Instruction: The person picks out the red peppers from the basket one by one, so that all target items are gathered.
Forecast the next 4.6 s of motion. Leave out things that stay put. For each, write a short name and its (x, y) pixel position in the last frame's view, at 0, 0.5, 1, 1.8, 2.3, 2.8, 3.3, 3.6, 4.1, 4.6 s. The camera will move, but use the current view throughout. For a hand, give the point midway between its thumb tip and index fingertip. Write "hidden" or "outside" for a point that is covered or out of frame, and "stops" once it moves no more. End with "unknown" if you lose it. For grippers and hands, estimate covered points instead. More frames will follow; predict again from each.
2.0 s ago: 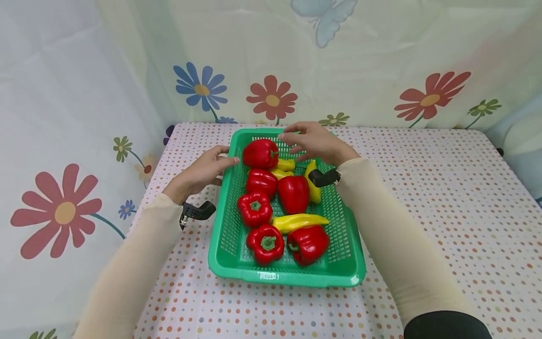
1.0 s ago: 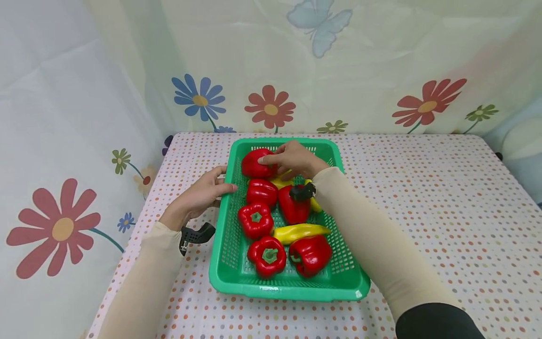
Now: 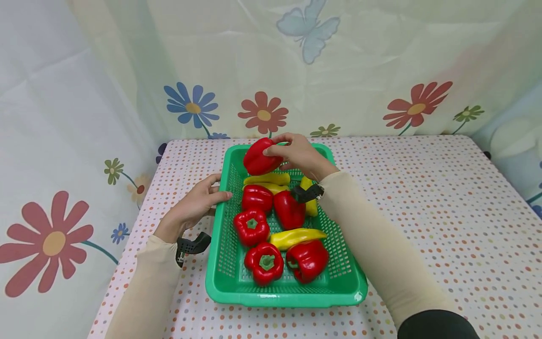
red bell pepper: (263, 156) (296, 143) (325, 140) (354, 150) (354, 159) (352, 168) (352, 174) (354, 175) stops
right hand: (280, 147) (311, 130) (340, 126) (368, 136) (370, 146) (368, 154) (368, 161) (368, 162) stops

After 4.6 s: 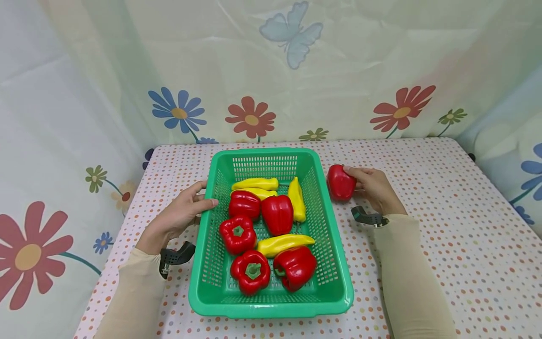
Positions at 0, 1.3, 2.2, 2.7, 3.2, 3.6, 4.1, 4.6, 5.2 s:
red bell pepper: (341, 183) (343, 186) (326, 187) stops
right hand: (358, 169) (363, 163) (366, 147) (344, 148) (316, 166) (294, 183) (285, 199) (280, 207) (287, 198)

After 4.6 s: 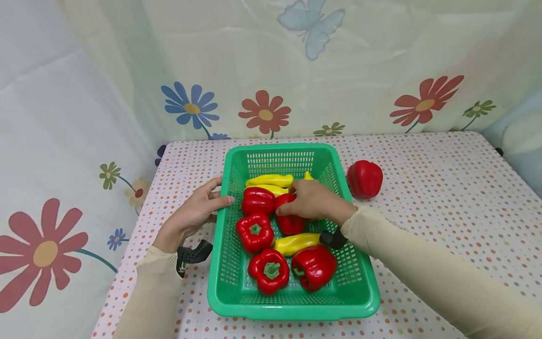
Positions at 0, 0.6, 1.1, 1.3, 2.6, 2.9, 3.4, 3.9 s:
red bell pepper: (290, 215) (297, 206) (305, 199) (310, 194) (338, 171) (358, 164) (381, 156) (397, 158)
right hand: (297, 205) (304, 195) (314, 186) (320, 180) (353, 159) (376, 151) (403, 143) (417, 145)

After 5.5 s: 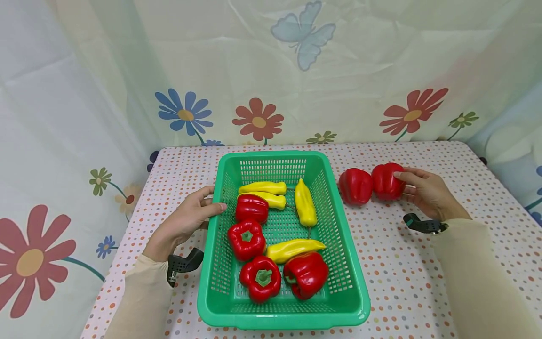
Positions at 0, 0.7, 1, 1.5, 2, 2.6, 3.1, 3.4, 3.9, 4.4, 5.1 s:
right hand: (407, 168) (405, 171) (408, 173) (409, 175) (408, 177) (406, 176) (408, 174) (408, 174) (409, 172) (414, 166) (373, 162)

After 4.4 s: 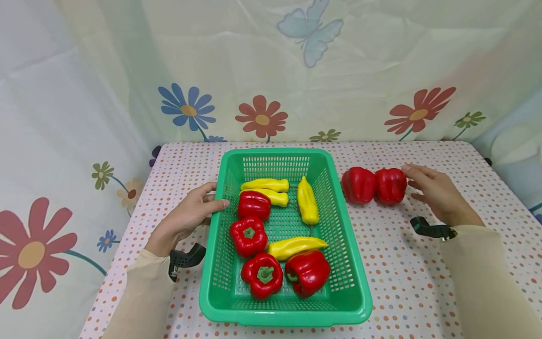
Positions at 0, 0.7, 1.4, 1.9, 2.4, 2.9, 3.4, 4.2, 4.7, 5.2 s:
red bell pepper: (307, 272) (307, 272) (307, 272) (307, 272) (309, 277) (311, 279) (309, 280) (310, 262) (318, 241) (331, 227)
right hand: (418, 166) (378, 161) (320, 234) (309, 260) (312, 273) (314, 274) (312, 274) (318, 255) (332, 233) (350, 219)

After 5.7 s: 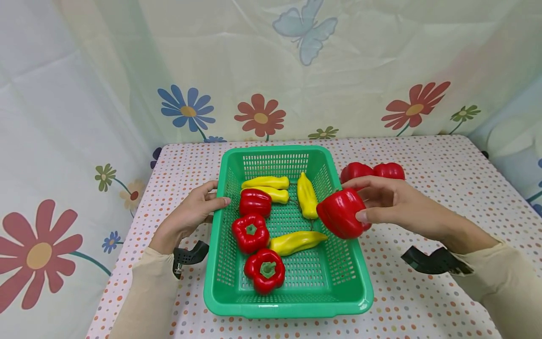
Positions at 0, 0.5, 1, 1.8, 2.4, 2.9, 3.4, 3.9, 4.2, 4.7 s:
red bell pepper: (343, 214) (358, 200) (368, 196) (371, 204) (369, 210) stops
right hand: (363, 203) (379, 191) (392, 189) (392, 198) (389, 203) stops

